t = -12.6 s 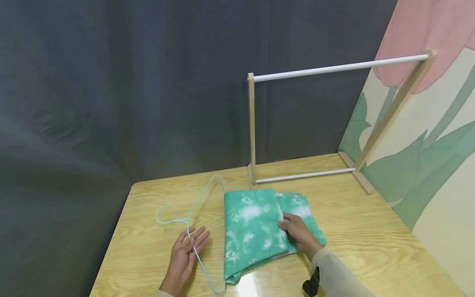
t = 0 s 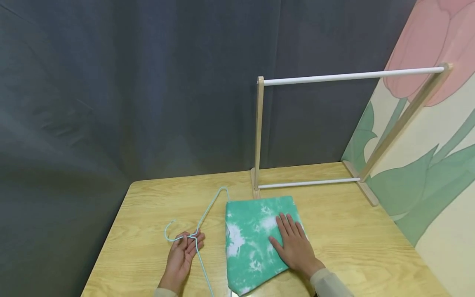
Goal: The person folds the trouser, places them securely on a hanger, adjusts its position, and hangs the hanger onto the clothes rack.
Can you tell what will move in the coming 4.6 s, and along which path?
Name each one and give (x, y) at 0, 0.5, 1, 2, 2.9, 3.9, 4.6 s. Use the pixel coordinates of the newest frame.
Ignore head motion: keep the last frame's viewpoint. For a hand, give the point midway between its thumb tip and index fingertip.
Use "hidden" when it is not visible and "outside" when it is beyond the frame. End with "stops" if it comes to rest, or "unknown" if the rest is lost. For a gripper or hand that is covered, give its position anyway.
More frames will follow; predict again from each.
green tie-dye trousers: (263, 240) (263, 240) (263, 240) (263, 240) (271, 237) (282, 233) hidden
light turquoise clothes hanger: (197, 237) (197, 236) (197, 233) (216, 224) (230, 207) (249, 195) hidden
left hand: (193, 234) (193, 233) (195, 227) (220, 220) (237, 232) (264, 222) unknown
right hand: (279, 227) (279, 227) (278, 229) (219, 225) (227, 204) (247, 188) unknown

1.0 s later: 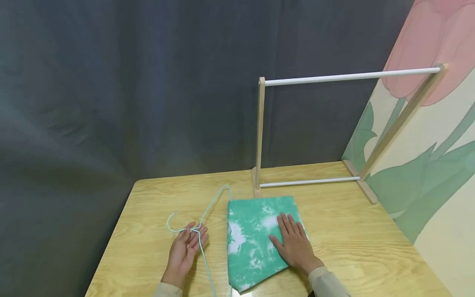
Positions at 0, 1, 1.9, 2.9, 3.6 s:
green tie-dye trousers: (264, 239) (264, 239) (272, 234) (282, 230) hidden
light turquoise clothes hanger: (200, 230) (218, 221) (231, 204) (250, 192) hidden
left hand: (197, 224) (221, 218) (238, 229) (265, 219) unknown
right hand: (279, 226) (221, 223) (228, 201) (248, 186) unknown

